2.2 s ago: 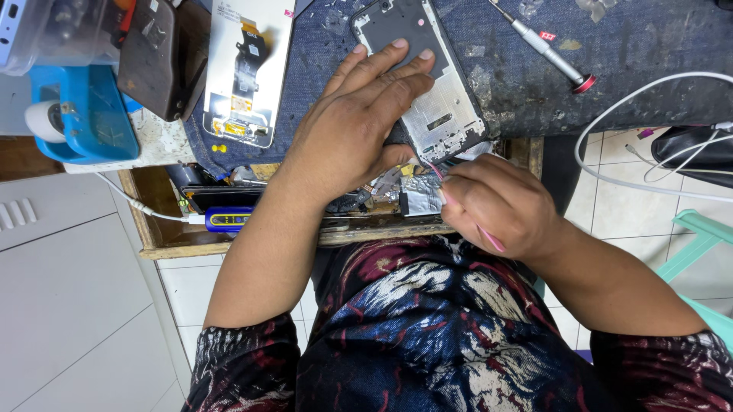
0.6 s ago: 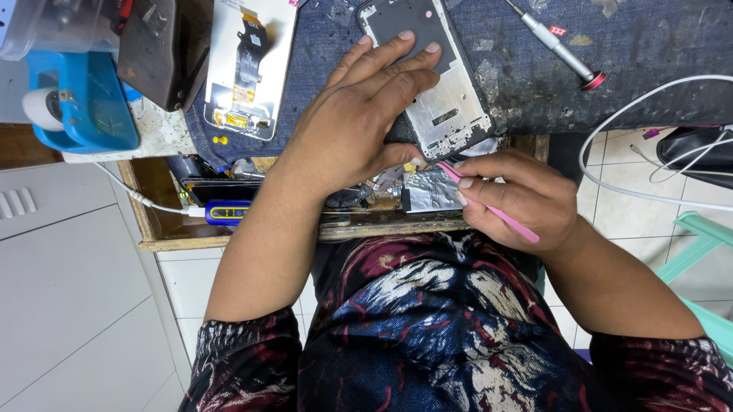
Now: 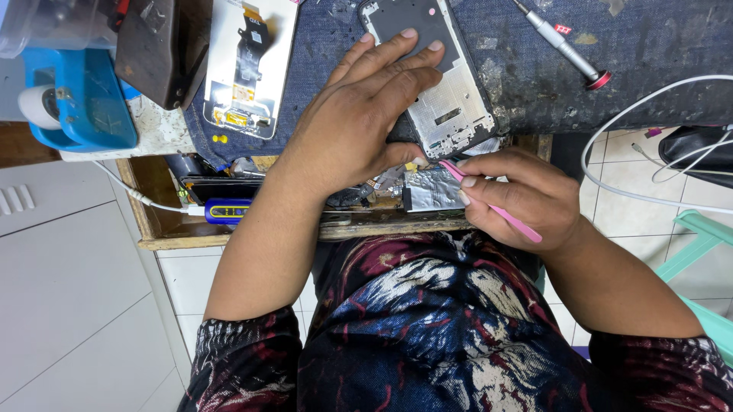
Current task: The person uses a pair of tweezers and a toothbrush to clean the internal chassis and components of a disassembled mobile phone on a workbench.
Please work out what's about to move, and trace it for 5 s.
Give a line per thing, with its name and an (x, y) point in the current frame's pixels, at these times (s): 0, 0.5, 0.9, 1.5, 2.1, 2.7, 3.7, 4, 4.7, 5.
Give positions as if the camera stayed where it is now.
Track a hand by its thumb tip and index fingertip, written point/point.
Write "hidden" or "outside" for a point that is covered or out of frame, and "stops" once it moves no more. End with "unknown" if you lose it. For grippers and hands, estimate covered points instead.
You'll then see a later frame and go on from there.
pink tweezers: (493, 204) (491, 206) (466, 182) (467, 176) (453, 160) (447, 160) (434, 118) (436, 118) (441, 127) (441, 129)
left hand: (419, 163)/(437, 76) (425, 161)/(400, 42) (430, 165)/(394, 42) (422, 160)/(383, 32) (419, 158)/(375, 21) (414, 154)/(375, 33) (384, 160)/(396, 118) (389, 159)/(405, 109) (402, 153)/(409, 103) (400, 150)/(409, 102)
right hand: (463, 190)/(466, 178) (462, 190)/(468, 180) (439, 167)/(439, 155) (442, 162)/(444, 154) (428, 144)/(433, 138) (418, 152)/(421, 143) (404, 116)/(409, 103) (403, 120)/(405, 102) (423, 125)/(416, 111) (425, 130)/(415, 112)

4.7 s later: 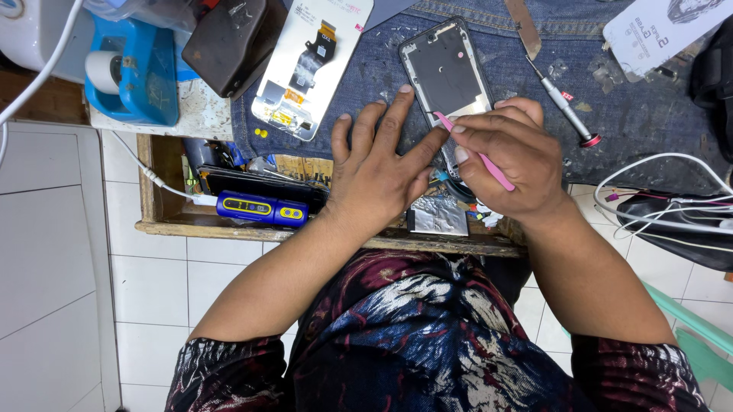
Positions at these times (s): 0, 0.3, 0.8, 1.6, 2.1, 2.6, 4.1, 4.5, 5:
pink tweezers: (476, 152) (477, 154) (477, 155) (478, 160) (472, 149) (472, 144) (481, 146) (480, 135) (471, 125)
right hand: (460, 149)/(459, 136) (461, 154)/(458, 136) (461, 156)/(458, 139) (458, 155)/(461, 145) (457, 144)/(456, 133) (454, 140)/(455, 125) (464, 148)/(459, 132) (462, 136)/(459, 120) (454, 128)/(450, 110)

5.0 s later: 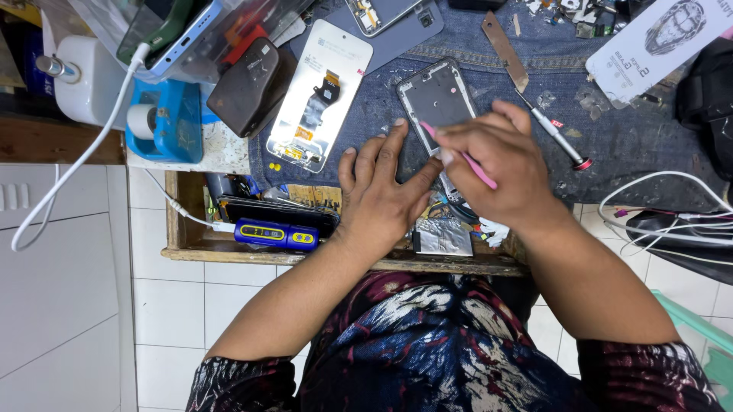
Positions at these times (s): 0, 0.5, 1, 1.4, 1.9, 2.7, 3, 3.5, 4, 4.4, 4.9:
pink tweezers: (460, 154) (448, 137) (449, 142) (449, 134) (443, 118) (443, 122) (447, 126) (450, 135) (449, 133) (450, 141) (453, 153)
right hand: (446, 158)/(441, 141) (435, 137)/(430, 123) (437, 141)/(433, 130) (434, 131)/(432, 122) (428, 115)/(424, 101) (431, 118)/(425, 104) (435, 124)/(429, 111) (438, 130)/(433, 119) (437, 128)/(432, 119) (437, 137)/(433, 125) (441, 151)/(438, 136)

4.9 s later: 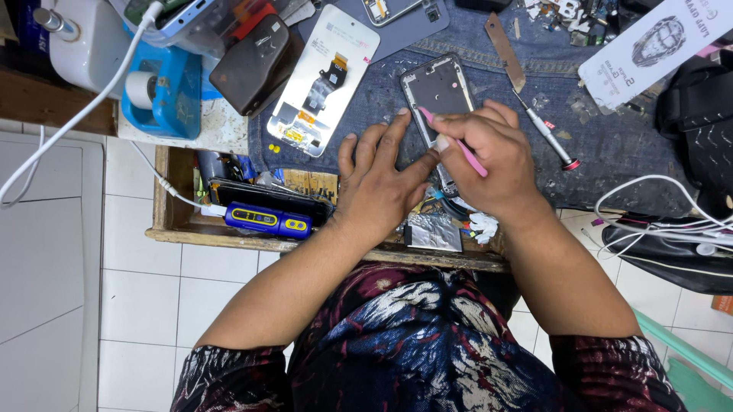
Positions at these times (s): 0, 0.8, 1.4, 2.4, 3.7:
pink tweezers: (456, 142) (467, 163) (463, 159) (612, 96) (621, 101)
left hand: (423, 193)/(437, 154) (421, 188)/(440, 150) (422, 186)/(440, 149) (330, 161)/(310, 170) (283, 178)/(277, 165)
right hand: (442, 144)/(440, 128) (450, 155)/(449, 145) (450, 154)/(446, 139) (599, 123)/(617, 104) (479, 234)/(482, 221)

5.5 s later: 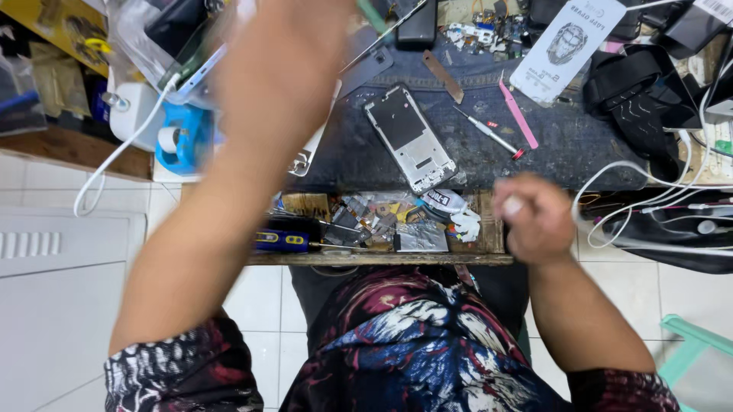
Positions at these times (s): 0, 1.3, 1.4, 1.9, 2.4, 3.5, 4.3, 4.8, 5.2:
teal toothbrush: hidden (428, 103) (439, 114) (444, 113) (451, 154) (439, 144) (465, 135) (463, 176) (444, 164)
right hand: (501, 200)/(492, 187) (444, 106)/(438, 96) (455, 110)/(449, 101) (465, 120)/(461, 111) (465, 162)/(461, 151) (450, 160)/(448, 145) (475, 156)/(475, 138) (479, 196)/(469, 175) (461, 190)/(452, 167)

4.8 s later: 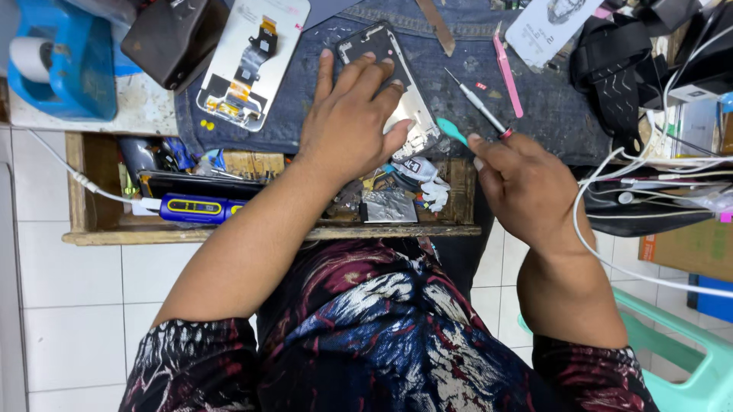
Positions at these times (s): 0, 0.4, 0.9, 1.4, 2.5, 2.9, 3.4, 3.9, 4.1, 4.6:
pink tweezers: (507, 73) (507, 73) (507, 73) (507, 73) (511, 61) (435, 136) (440, 123) (444, 118) (440, 108) hidden
teal toothbrush: (460, 137) (436, 121) (416, 84) (420, 86) (531, 55) (466, 162) (442, 170) (442, 164) (437, 154) (447, 144)
right hand: (478, 163)/(469, 137) (454, 153)/(447, 126) (436, 122)/(429, 93) (444, 122)/(441, 95) (528, 85)/(527, 78) (464, 170)/(462, 146) (452, 178)/(445, 139) (451, 173)/(445, 138) (446, 163)/(441, 131) (450, 156)/(449, 143)

